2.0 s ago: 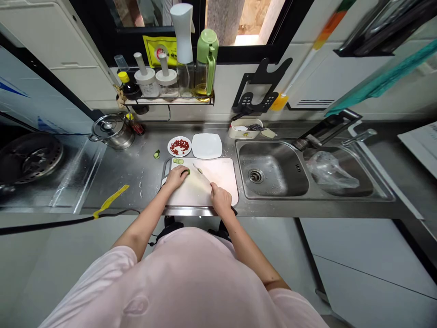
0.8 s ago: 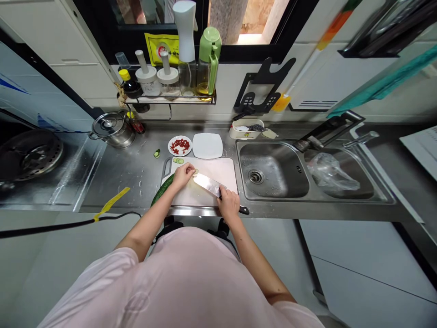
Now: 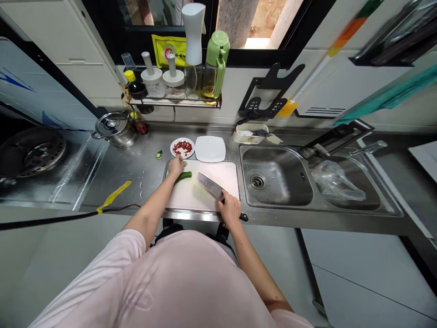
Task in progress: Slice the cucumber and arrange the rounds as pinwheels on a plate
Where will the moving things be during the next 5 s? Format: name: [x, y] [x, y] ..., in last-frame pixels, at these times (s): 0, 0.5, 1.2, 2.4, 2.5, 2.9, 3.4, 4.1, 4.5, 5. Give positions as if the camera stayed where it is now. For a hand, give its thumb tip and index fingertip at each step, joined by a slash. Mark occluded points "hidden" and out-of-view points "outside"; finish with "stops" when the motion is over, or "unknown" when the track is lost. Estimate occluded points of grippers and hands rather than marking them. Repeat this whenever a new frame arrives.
cleaver with black handle: [215, 190] [215, 190] [216, 189] [216, 188] [215, 188] [214, 185] [208, 182] [197, 180] [196, 181] [196, 185]
long green cucumber: [180, 178] [180, 178] [180, 178] [180, 178] [180, 178] [180, 178] [161, 194] stops
left hand: [185, 163]/[183, 160] [185, 164]/[185, 163] [185, 166]/[184, 162] [176, 166]/[175, 163] [176, 168]/[175, 164] [177, 173]/[176, 170] [188, 174]/[189, 172] stops
right hand: [221, 201]/[223, 192] [221, 200]/[223, 191] [222, 200]/[223, 192] [222, 199]/[223, 191] [222, 199]/[222, 191] [219, 196]/[219, 190] [209, 188]/[207, 192] [199, 187]/[197, 188] [198, 188]/[196, 188] [198, 193]/[196, 194]

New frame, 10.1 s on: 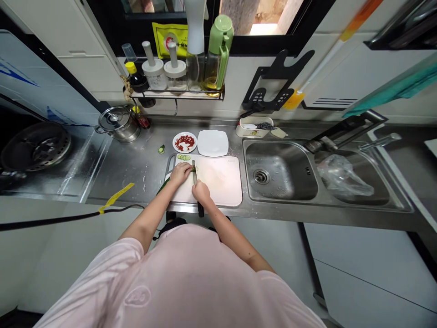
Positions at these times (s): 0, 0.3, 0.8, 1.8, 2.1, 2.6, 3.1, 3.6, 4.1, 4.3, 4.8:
cleaver with black handle: [195, 178] [195, 179] [196, 185] [210, 189] [214, 186] [216, 186] stops
thin cucumber round: hidden hidden [196, 169] [196, 169] [196, 169] [196, 167] [194, 160] [189, 156] stops
left hand: [191, 169]/[194, 168] [191, 169]/[194, 168] [192, 169]/[194, 168] [193, 170]/[194, 166] [197, 171]/[197, 167] [196, 169]/[196, 168] [195, 163]/[196, 161] [190, 158]/[191, 157] [189, 158]/[190, 156] stops
right hand: [196, 186]/[196, 186] [196, 187]/[196, 186] [198, 194]/[197, 194] [213, 200]/[211, 201] [217, 198]/[214, 199] [219, 197]/[215, 198] stops

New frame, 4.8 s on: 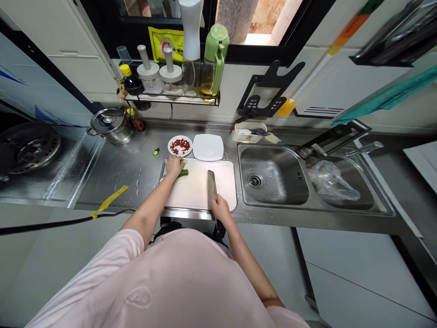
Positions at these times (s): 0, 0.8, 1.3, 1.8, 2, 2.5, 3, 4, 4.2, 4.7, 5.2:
cleaver with black handle: [212, 189] [213, 186] [211, 186] [210, 186] [206, 185] [197, 182] [193, 182] [192, 185] [192, 183] [192, 183] [190, 180]
long green cucumber: [164, 180] [164, 180] [164, 180] [154, 197] [156, 196] [160, 192] stops
left hand: [184, 163]/[183, 162] [168, 164]/[167, 163] [170, 173]/[170, 171] [178, 172]/[178, 171] [183, 171]/[183, 169] [186, 172]/[188, 172] stops
right hand: [214, 200]/[212, 201] [214, 197]/[212, 198] [212, 198]/[211, 199] [212, 198]/[210, 199] [209, 195]/[207, 197] [199, 190]/[197, 190] [195, 189]/[194, 189] [195, 194]/[193, 194] [194, 192]/[193, 192] [193, 191]/[192, 191] [192, 188]/[191, 188]

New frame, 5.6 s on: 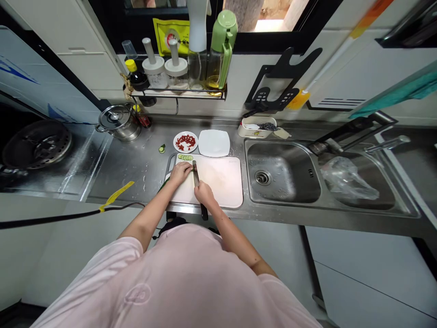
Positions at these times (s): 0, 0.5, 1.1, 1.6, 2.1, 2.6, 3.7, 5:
cleaver with black handle: [197, 179] [195, 173] [196, 178] [196, 178] [196, 179] [196, 177] [195, 181] [209, 180]
right hand: [198, 187]/[197, 186] [196, 182]/[196, 181] [197, 186]/[197, 186] [197, 187]/[196, 187] [197, 188]/[196, 187] [196, 186]/[196, 186] [196, 189]/[196, 189] [217, 191]/[218, 180]

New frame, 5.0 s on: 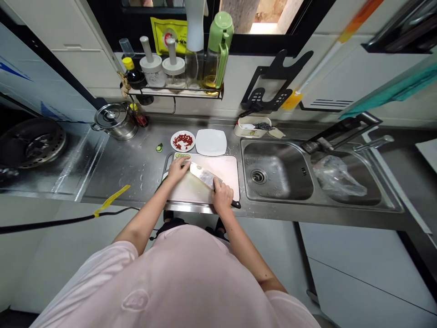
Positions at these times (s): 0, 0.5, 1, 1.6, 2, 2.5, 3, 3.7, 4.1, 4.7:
cleaver with black handle: [207, 179] [203, 182] [206, 181] [208, 181] [208, 179] [210, 175] [204, 176] [197, 174] [197, 174] [196, 179]
small cucumber sliver: hidden [190, 167] [159, 148] stops
left hand: [189, 163]/[191, 159] [191, 166]/[191, 167] [157, 149]/[158, 149] [158, 148]/[157, 148] [155, 149]/[155, 149] [163, 149]/[163, 148] [187, 168]/[188, 165] [189, 170]/[192, 168] stops
right hand: [215, 189]/[215, 178] [211, 191]/[211, 180] [214, 192]/[214, 181] [216, 192]/[216, 182] [216, 192]/[217, 181] [214, 186]/[213, 182] [205, 184]/[204, 187] [199, 182]/[197, 183] [198, 182]/[196, 183] [197, 189]/[196, 190]

